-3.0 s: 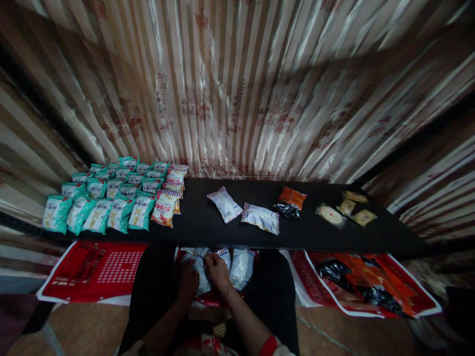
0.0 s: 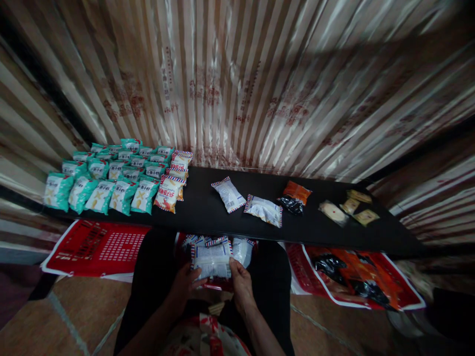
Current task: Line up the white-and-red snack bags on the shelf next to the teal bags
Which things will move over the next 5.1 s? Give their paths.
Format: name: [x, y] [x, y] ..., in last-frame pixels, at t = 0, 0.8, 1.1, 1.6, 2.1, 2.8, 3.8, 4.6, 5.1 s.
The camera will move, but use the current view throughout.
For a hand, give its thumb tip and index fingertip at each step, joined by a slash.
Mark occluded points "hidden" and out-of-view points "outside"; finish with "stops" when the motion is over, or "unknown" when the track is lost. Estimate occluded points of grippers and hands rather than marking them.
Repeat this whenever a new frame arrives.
white-and-red snack bag: [212, 260] [213, 254] [214, 255] [214, 257] [213, 265] [212, 267] [210, 271] [208, 269] [211, 262]
left hand: [200, 270]/[199, 264] [203, 267]/[194, 253] [199, 270]/[200, 253] [205, 283]/[215, 270] [200, 285]/[216, 270] [201, 277]/[212, 269] [205, 270]/[210, 260] [204, 268]/[206, 255] [204, 260]/[206, 248]
right hand: [230, 259]/[226, 264] [227, 254]/[224, 253] [226, 253]/[223, 253] [225, 253]/[221, 254] [224, 253]/[222, 263] [223, 255]/[226, 251] [207, 281]/[208, 257] [209, 269]/[207, 265] [216, 259]/[212, 257]

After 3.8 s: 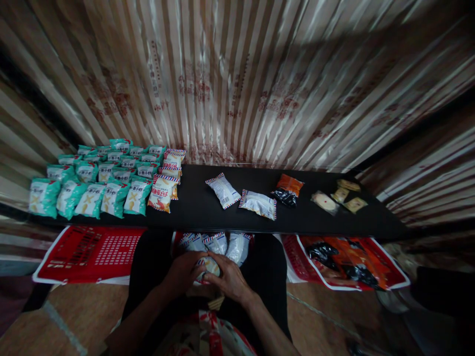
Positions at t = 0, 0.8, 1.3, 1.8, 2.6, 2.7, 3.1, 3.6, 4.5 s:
white-and-red snack bag: [207, 268] [205, 266] [208, 259] [210, 249] [212, 224] [211, 221] [209, 204] [203, 182] [204, 170]
left hand: [202, 267]/[207, 257] [201, 265]/[203, 252] [200, 257]/[202, 245] [204, 243]/[205, 242] [207, 231]/[205, 220] [206, 227]/[204, 217] [203, 208]/[202, 202] [198, 186]/[197, 183] [199, 177]/[197, 173]
right hand: [204, 277]/[205, 254] [206, 266]/[204, 262] [212, 256]/[209, 253] [217, 244]/[211, 241] [218, 220]/[211, 223] [218, 217]/[210, 218] [216, 204]/[211, 201] [208, 184]/[205, 182] [205, 177]/[208, 176]

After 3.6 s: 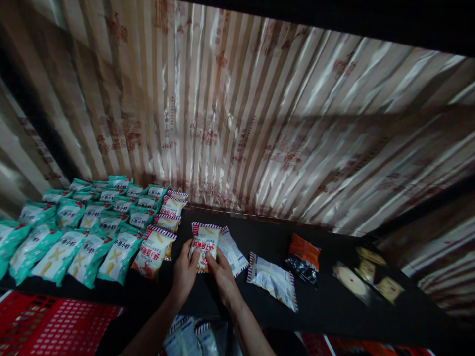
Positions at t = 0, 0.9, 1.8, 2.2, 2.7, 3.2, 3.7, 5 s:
white-and-red snack bag: [204, 246] [205, 224] [196, 208] [195, 207] [195, 208] [194, 212] stops
white-and-red snack bag: [233, 253] [233, 253] [233, 253] [233, 253] [233, 253] [242, 252] [228, 275] [217, 321]
left hand: [197, 249]/[195, 241] [198, 232]/[196, 224] [194, 229]/[194, 220] [193, 230]/[194, 221] [194, 228]/[193, 220] [204, 238]/[207, 231] [199, 278]/[206, 262] [196, 332]/[207, 306]
right hand: [210, 251]/[205, 244] [206, 234]/[208, 230] [198, 214]/[198, 214] [198, 215]/[197, 217] [198, 218]/[202, 213] [227, 240]/[231, 230] [212, 275]/[210, 254] [238, 336]/[231, 329]

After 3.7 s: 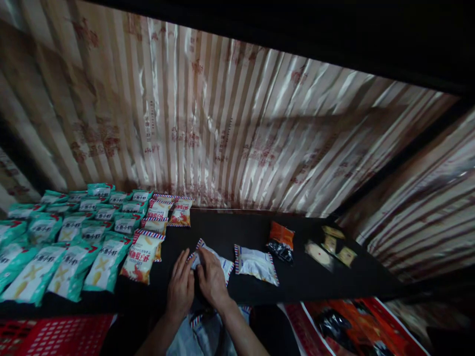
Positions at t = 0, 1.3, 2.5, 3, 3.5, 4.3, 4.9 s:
white-and-red snack bag: [215, 264] [206, 304] [219, 328] [217, 348] outside outside outside
left hand: [189, 273]/[195, 257] [189, 322]/[198, 296] [195, 349]/[212, 325] outside/[210, 331] outside/[212, 332] outside/[218, 335] outside/[214, 324]
right hand: [202, 267]/[198, 249] [227, 314]/[220, 311] [220, 318]/[215, 331] [225, 333]/outside [234, 355]/[229, 341] outside/[217, 329] outside/[218, 338]

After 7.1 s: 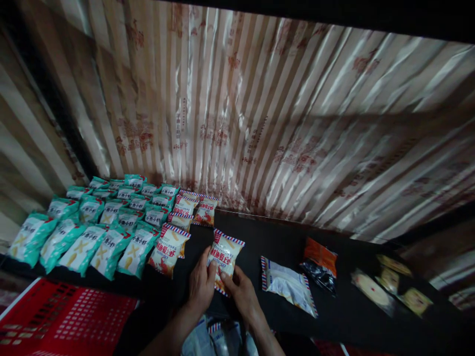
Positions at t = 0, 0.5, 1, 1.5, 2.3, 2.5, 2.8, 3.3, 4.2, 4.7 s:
white-and-red snack bag: [225, 259] [217, 237] [211, 223] [206, 219] [203, 219] [204, 218] [203, 220] [201, 225] stops
white-and-red snack bag: [267, 349] [267, 349] [267, 349] [267, 349] [267, 349] [267, 349] [267, 349] [267, 349] outside outside
left hand: [212, 262]/[211, 249] [206, 242]/[206, 232] [207, 242]/[205, 228] [206, 242]/[205, 229] [205, 241]/[206, 231] [206, 241]/[206, 230] [209, 247]/[210, 236] [218, 309]/[230, 300] outside outside
right hand: [222, 272]/[220, 266] [213, 248]/[214, 247] [209, 235]/[209, 234] [206, 232]/[208, 226] [208, 230]/[210, 220] [208, 230]/[211, 221] [214, 239]/[215, 232] [233, 306]/[224, 293] outside/[264, 348] outside

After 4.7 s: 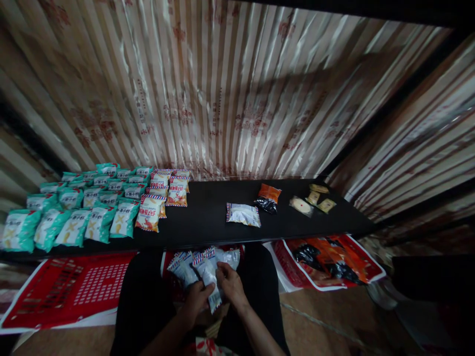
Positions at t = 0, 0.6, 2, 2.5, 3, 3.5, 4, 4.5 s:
white-and-red snack bag: [211, 280] [206, 281] [212, 281] [207, 268] [211, 269] [212, 271] [209, 281] [207, 284]
right hand: [220, 270]/[217, 265] [217, 273]/[213, 265] [226, 267]/[223, 264] [227, 267]/[222, 267] [221, 266]/[217, 268] [221, 265]/[217, 270] [218, 269]/[214, 274] [217, 269]/[223, 262]

